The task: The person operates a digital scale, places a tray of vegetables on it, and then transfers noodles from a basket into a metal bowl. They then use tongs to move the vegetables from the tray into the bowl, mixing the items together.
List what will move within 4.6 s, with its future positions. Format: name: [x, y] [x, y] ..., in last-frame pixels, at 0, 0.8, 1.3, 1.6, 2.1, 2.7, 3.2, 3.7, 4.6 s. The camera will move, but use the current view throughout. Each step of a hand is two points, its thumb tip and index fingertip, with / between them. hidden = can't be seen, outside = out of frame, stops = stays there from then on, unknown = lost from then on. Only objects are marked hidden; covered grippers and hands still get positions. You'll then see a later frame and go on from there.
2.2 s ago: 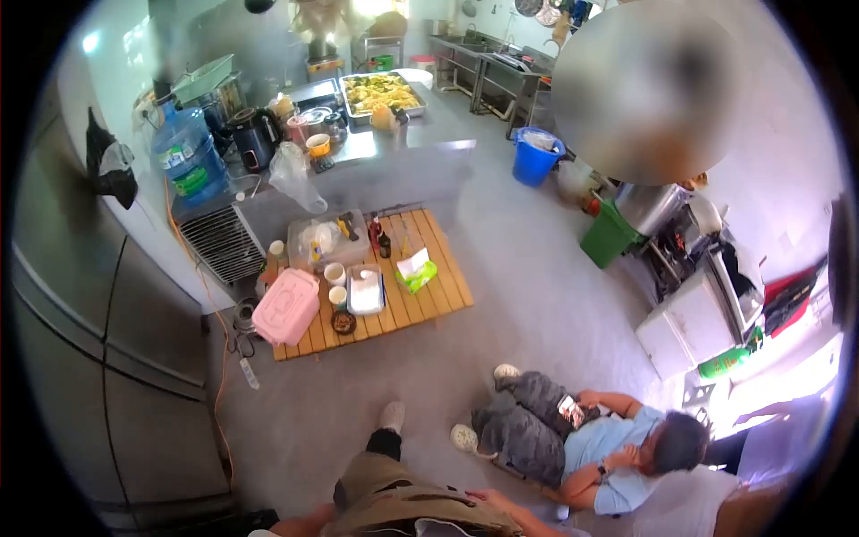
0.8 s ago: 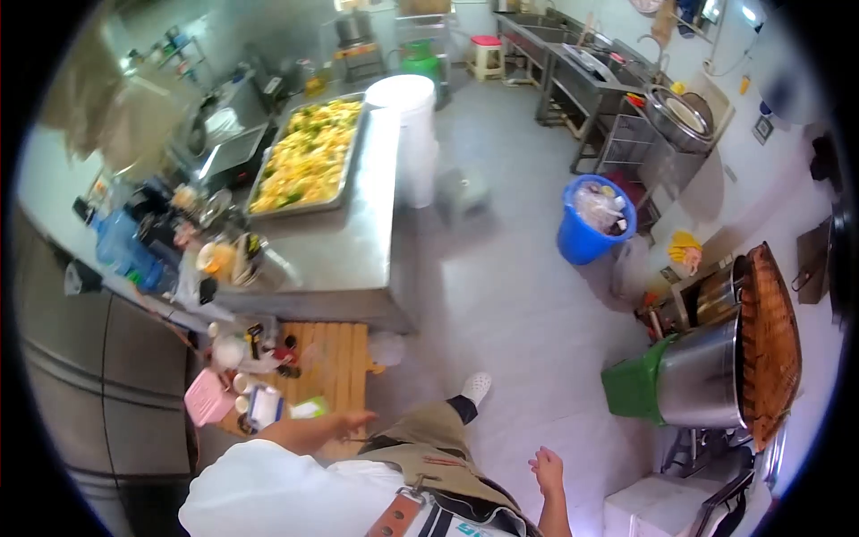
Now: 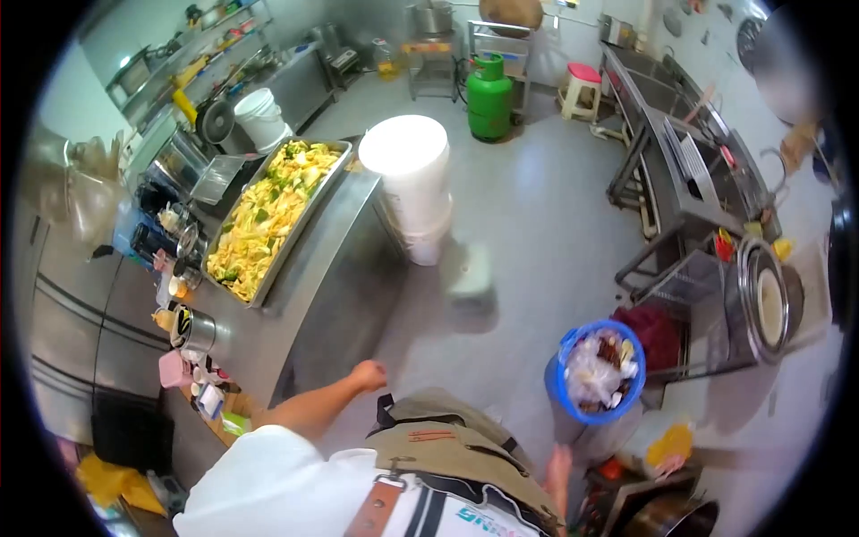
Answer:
left hand: [384, 380]/[381, 378] [487, 192]/[485, 198] [502, 193]/[501, 201] [485, 151]/[486, 157] [429, 119]/[429, 124] [407, 127]/[409, 132] [295, 133]/[296, 143] [255, 138]/[263, 147] [247, 153]/[251, 163]
right hand: [552, 446]/[555, 442] [562, 24]/[554, 19] outside outside outside [343, 56]/[352, 55] [320, 90]/[324, 87] [224, 140]/[231, 144] [211, 163]/[215, 168]

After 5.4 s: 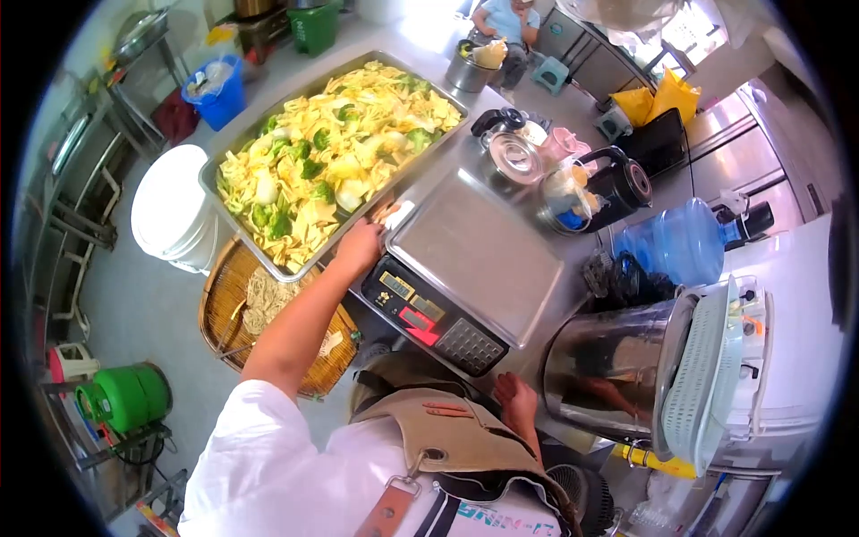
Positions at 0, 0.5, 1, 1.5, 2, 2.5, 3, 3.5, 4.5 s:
crumpled stained tissue: [392, 213] [368, 237] [346, 293] [341, 375] [319, 376] [297, 392] [309, 401] [317, 398] [309, 399]
left hand: [378, 242]/[382, 235] [360, 271]/[362, 254] [340, 310]/[342, 305] [340, 396]/[340, 387] [310, 396]/[314, 387] [291, 410]/[294, 404] [305, 421]/[306, 414] [312, 419]/[313, 412] [303, 420]/[305, 411]
right hand: [515, 377]/[506, 374] [492, 373]/[502, 359] [476, 369]/[512, 340] [484, 369]/[514, 342] [481, 365]/[494, 339] [505, 351]/[497, 343] [490, 360]/[486, 351] [484, 363]/[483, 358] [465, 354]/[489, 351]

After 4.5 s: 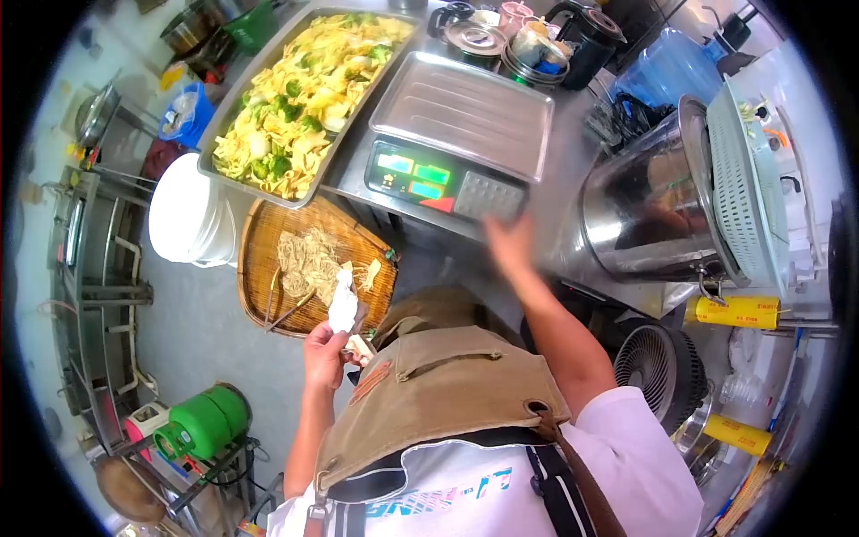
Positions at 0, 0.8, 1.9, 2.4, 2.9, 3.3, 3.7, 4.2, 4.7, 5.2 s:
crumpled stained tissue: [346, 309] [344, 306] [345, 312] [346, 310] [345, 309] [345, 308] [345, 307] [346, 309] [407, 266] [515, 274]
left hand: [345, 334]/[346, 324] [341, 330]/[343, 322] [343, 335]/[343, 328] [345, 333]/[346, 327] [344, 332]/[345, 325] [344, 330]/[345, 323] [344, 331]/[344, 322] [344, 333]/[345, 323] [392, 301]/[394, 291] [477, 312]/[492, 287]
right hand: [491, 218]/[516, 211] [491, 220]/[518, 208] [496, 226]/[510, 210] [503, 223]/[510, 212] [500, 225]/[511, 212] [494, 221]/[516, 212] [493, 208]/[512, 206] [495, 213]/[513, 212] [444, 289]/[456, 238] [489, 286]/[488, 262]

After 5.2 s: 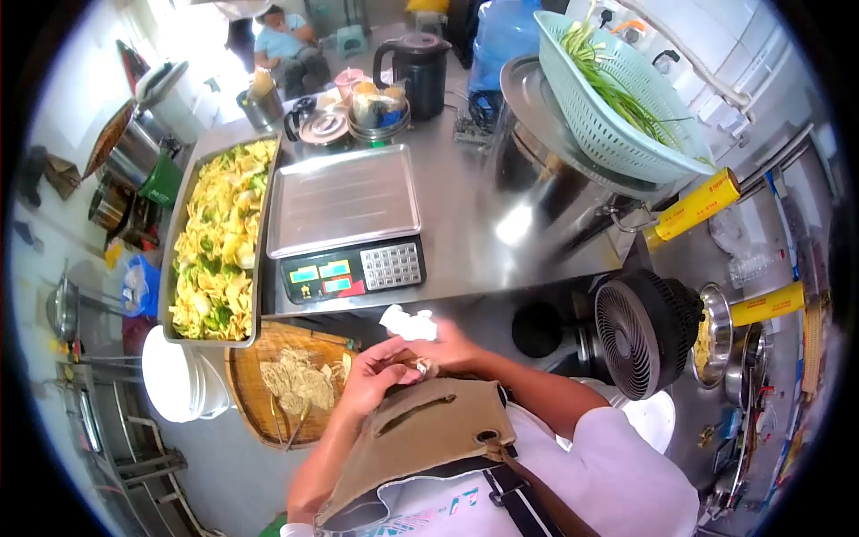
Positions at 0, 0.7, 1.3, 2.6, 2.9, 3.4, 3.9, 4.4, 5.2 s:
crumpled stained tissue: [409, 328] [478, 251] [472, 249] [467, 260] stops
stacked metal bowls holding packets: [378, 114] [378, 114] [378, 114] [378, 114] [378, 114] [378, 114] [393, 110] [423, 106] [419, 99]
left hand: [401, 370]/[406, 344] [365, 383]/[366, 371] [358, 395]/[359, 389] [346, 407]/[350, 405] [342, 422]/[347, 420] [335, 453]/[337, 453] [349, 428]/[348, 428] [340, 424]/[344, 424] [377, 448]/[376, 451]
right hand: [407, 343]/[401, 322] [486, 247]/[490, 240] [476, 268]/[480, 248] [411, 226]/[407, 218] [422, 207]/[416, 207] [405, 130]/[412, 130] [410, 121]/[408, 119] [432, 119]/[436, 120] [337, 111]/[331, 115]

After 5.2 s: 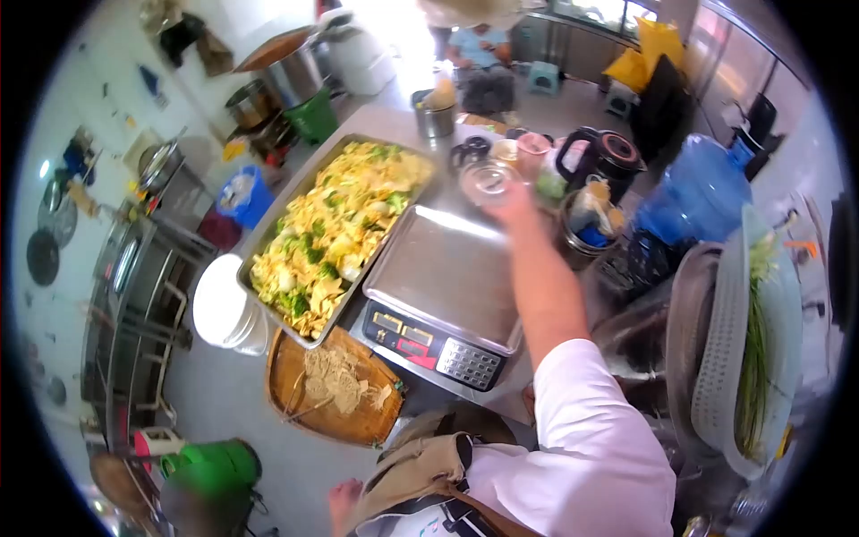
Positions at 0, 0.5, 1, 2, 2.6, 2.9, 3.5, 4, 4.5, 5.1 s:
metal tray of vegetables: [338, 235] [338, 235] [338, 235] [338, 241] [338, 242] [338, 248] [334, 239] [336, 220] [339, 277] [398, 255]
lidded teapot with black handle: [486, 181] [490, 176] [504, 154] stops
left hand: [360, 488]/[357, 488] [357, 493]/[362, 492] [290, 424]/[296, 425] [258, 298]/[267, 298] [252, 300]/[266, 296] [262, 294]/[275, 288] [251, 290]/[264, 292] [188, 306]/[194, 310] [155, 273]/[168, 279] [272, 153]/[266, 181]
right hand: [506, 178]/[499, 175] [504, 182]/[496, 180] [367, 427]/[374, 436] [405, 139]/[413, 144] [399, 136]/[409, 145] [401, 136]/[410, 148] [384, 133]/[397, 141] [377, 98]/[378, 110] [464, 182]/[462, 180] [582, 321]/[570, 321]

